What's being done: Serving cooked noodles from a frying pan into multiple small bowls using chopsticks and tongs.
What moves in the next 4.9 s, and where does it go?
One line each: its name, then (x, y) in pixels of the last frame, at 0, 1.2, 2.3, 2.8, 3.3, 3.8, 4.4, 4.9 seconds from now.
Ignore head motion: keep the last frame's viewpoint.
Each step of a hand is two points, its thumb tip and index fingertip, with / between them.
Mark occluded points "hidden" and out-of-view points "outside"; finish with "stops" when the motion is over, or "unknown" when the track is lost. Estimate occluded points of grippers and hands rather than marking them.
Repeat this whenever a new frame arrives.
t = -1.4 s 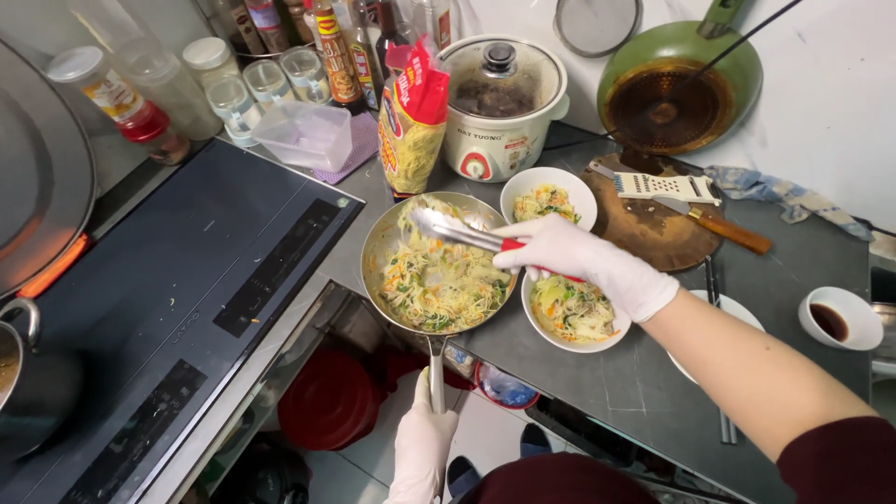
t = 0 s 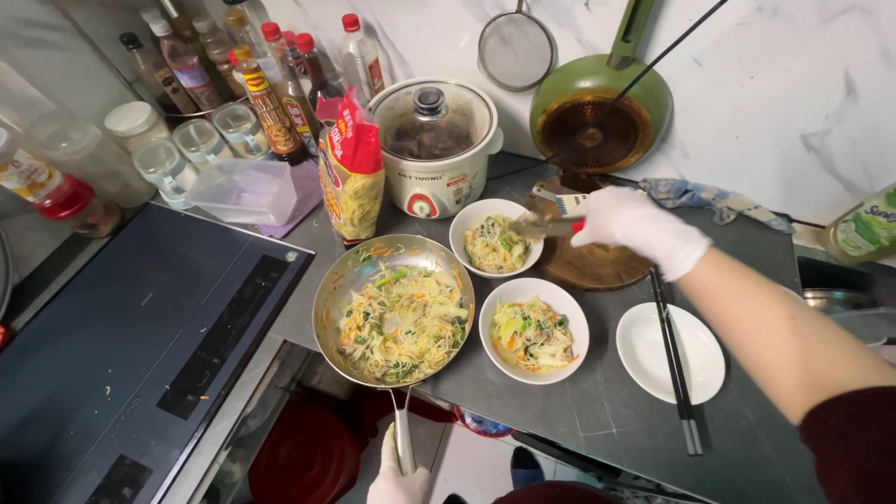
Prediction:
red-handled metal tongs: (557, 225) (432, 319) (391, 318) (409, 287) (439, 294) (539, 267) (602, 342) (591, 341)
right hand: (570, 244)/(583, 242) (449, 336)/(463, 293) (422, 317)/(394, 298) (424, 298)/(405, 270) (462, 305)/(442, 272) (567, 289)/(553, 245) (631, 362)/(609, 328) (620, 356)/(605, 324)

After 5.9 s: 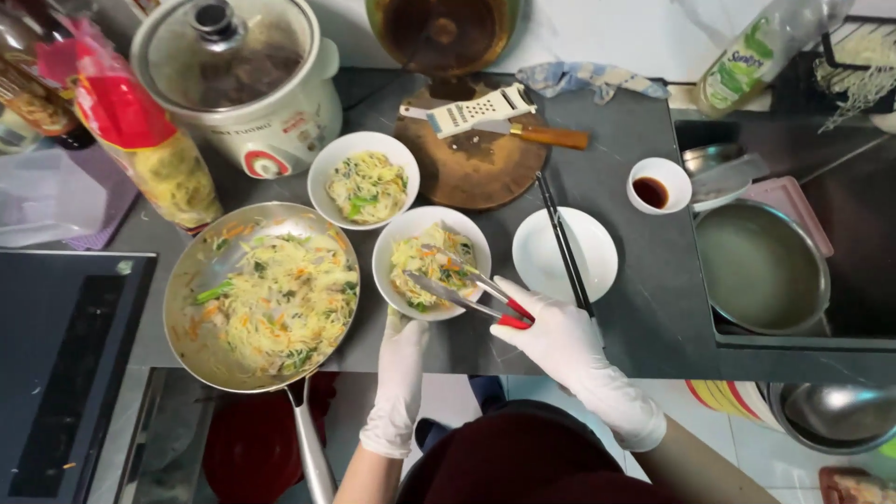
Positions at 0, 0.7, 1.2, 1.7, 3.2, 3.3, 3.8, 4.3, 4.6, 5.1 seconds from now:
red-handled metal tongs: (473, 291) (526, 254) (623, 253) (664, 239) (476, 211) (466, 215) (287, 242) (275, 271) (277, 317) (280, 300)
steel frying pan with noodles: (262, 297) (262, 297) (262, 297) (262, 297) (262, 297) (262, 297) (262, 297) (299, 288) (296, 287) (289, 293)
pair of black chopsticks: (567, 255) (568, 238) (771, 275) hidden hidden hidden hidden hidden hidden hidden
white ceramic bowl: (564, 256) (564, 256) (564, 256) (564, 256) (413, 330) (415, 331) (410, 339) (417, 343) stops
white ceramic bowl: (431, 262) (451, 255) stops
left hand: (427, 322)/(399, 290) (598, 309)/(601, 322) (755, 328)/(715, 325) (596, 312)/(596, 333) (403, 376)/(408, 360) (403, 377)/(408, 361) (391, 375)/(388, 381) (332, 461)/(335, 463) (311, 468)/(308, 472) (288, 480)/(280, 488)
right hand: (496, 328)/(499, 281) (543, 302)/(551, 244) (627, 313)/(680, 242) (669, 291)/(698, 231) (498, 251)/(490, 196) (489, 255)/(478, 197) (317, 240)/(299, 228) (298, 251)/(266, 258) (295, 301)/(270, 311) (296, 279)/(275, 286)

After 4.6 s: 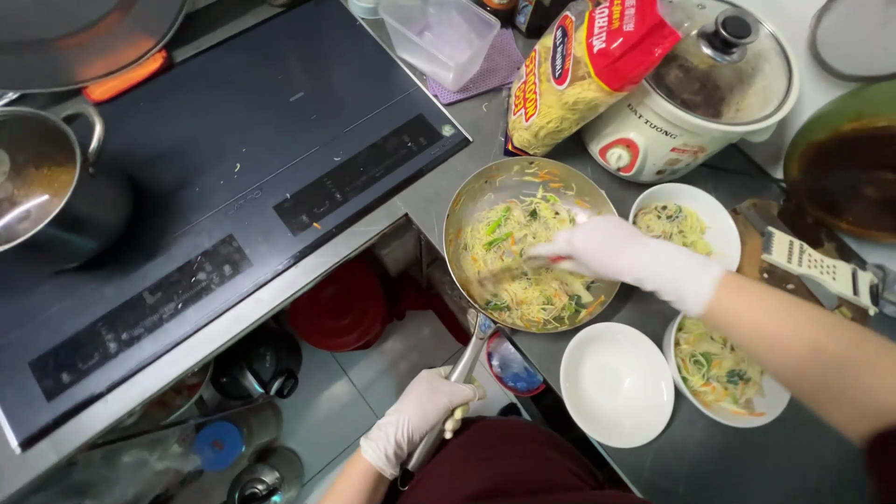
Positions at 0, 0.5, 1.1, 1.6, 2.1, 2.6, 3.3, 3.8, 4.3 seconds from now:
red-handled metal tongs: (529, 260) (540, 251) (551, 215) (558, 224) (532, 258) (541, 233) (511, 255) (512, 220) (498, 259)
left hand: (479, 395)/(472, 394) (457, 386)/(448, 385) (459, 381)/(452, 383) (462, 379)/(458, 381) (466, 379)/(462, 381) (463, 379)/(467, 379) (460, 378)/(472, 374) (456, 379)/(471, 372) (454, 383)/(468, 375)
right hand: (556, 264)/(527, 252) (572, 250)/(546, 237) (563, 249)/(575, 196) (624, 263)/(562, 217) (592, 286)/(548, 252) (587, 281)/(542, 232) (580, 280)/(522, 242) (579, 255)/(521, 214) (571, 272)/(512, 240)

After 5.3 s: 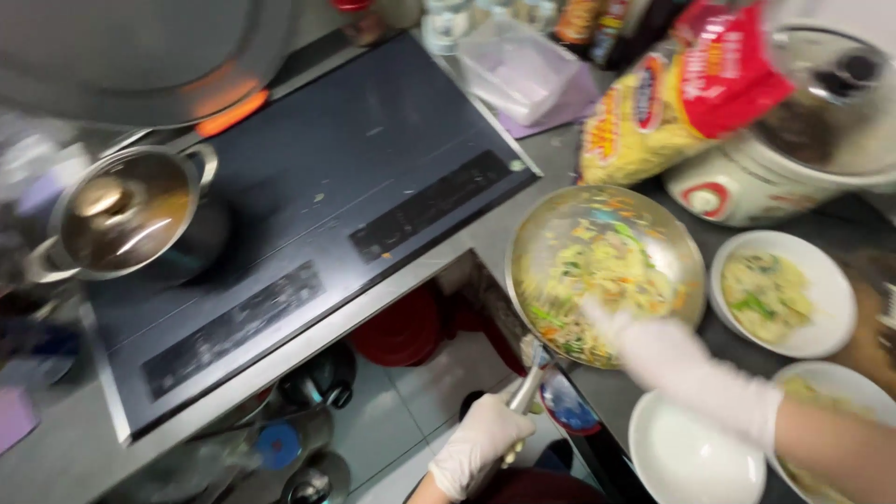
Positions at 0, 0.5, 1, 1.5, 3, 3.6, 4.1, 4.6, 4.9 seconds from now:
red-handled metal tongs: (574, 304) (653, 274) (657, 278) (638, 312) (664, 299) (701, 345) (624, 373) (630, 351) (650, 332)
left hand: (524, 430)/(531, 416) (526, 425)/(541, 411) (526, 425)/(544, 411) (527, 422)/(542, 408) (529, 419)/(542, 408) (534, 425)/(549, 406) (544, 432)/(543, 391) (541, 431)/(553, 410) (543, 428)/(552, 408)
right hand: (649, 334)/(594, 292) (707, 321)/(668, 276) (710, 324)/(665, 268) (713, 347)/(664, 292) (678, 311)/(684, 280) (675, 330)/(712, 338) (644, 403)/(626, 376) (641, 384)/(653, 343) (655, 366)/(675, 319)

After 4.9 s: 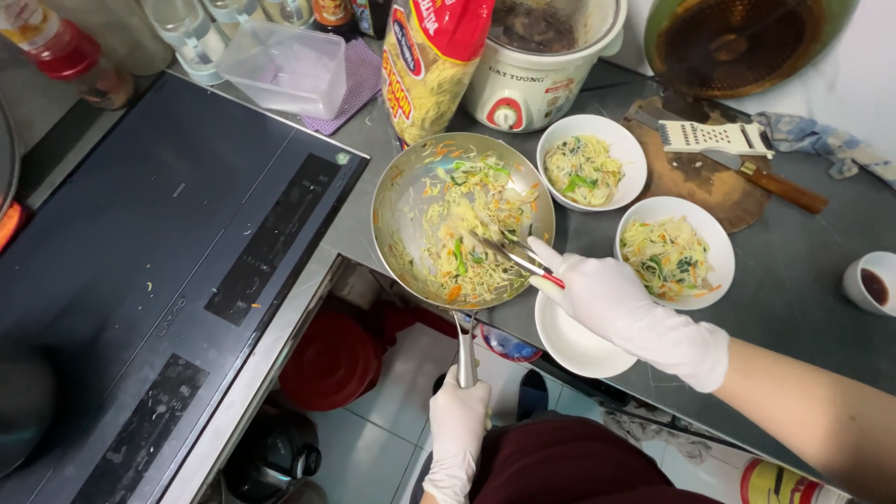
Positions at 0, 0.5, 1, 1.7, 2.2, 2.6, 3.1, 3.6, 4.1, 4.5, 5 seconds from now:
red-handled metal tongs: (521, 258) (532, 261) (625, 345) (639, 342) (549, 218) (518, 227) (540, 204) (548, 232) (498, 263) (523, 269) (520, 274)
right hand: (537, 284)/(534, 237) (550, 287)/(546, 240) (639, 379)/(639, 333) (662, 375)/(661, 330) (560, 244)/(553, 215) (546, 234)/(524, 215) (562, 225)/(551, 203) (566, 248)/(573, 231) (556, 263)/(509, 251) (602, 263)/(542, 250) (583, 283)/(534, 263)

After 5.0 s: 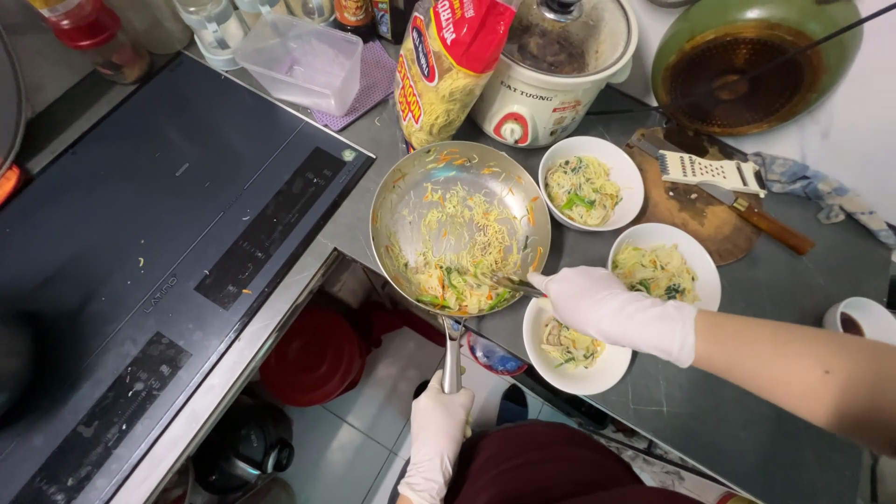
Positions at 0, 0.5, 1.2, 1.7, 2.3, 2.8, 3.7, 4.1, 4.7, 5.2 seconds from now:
red-handled metal tongs: (512, 283) (532, 293) (481, 300) (502, 269) (516, 257) (654, 333) (645, 345) (508, 218) (480, 255) (482, 209)
right hand: (572, 297)/(527, 273) (504, 284)/(542, 318) (490, 323)/(506, 300) (526, 297)/(520, 260) (529, 284)/(527, 244) (665, 376)/(663, 325) (655, 380)/(651, 329) (524, 240)/(515, 209) (506, 260)/(478, 240) (494, 227)/(476, 209)

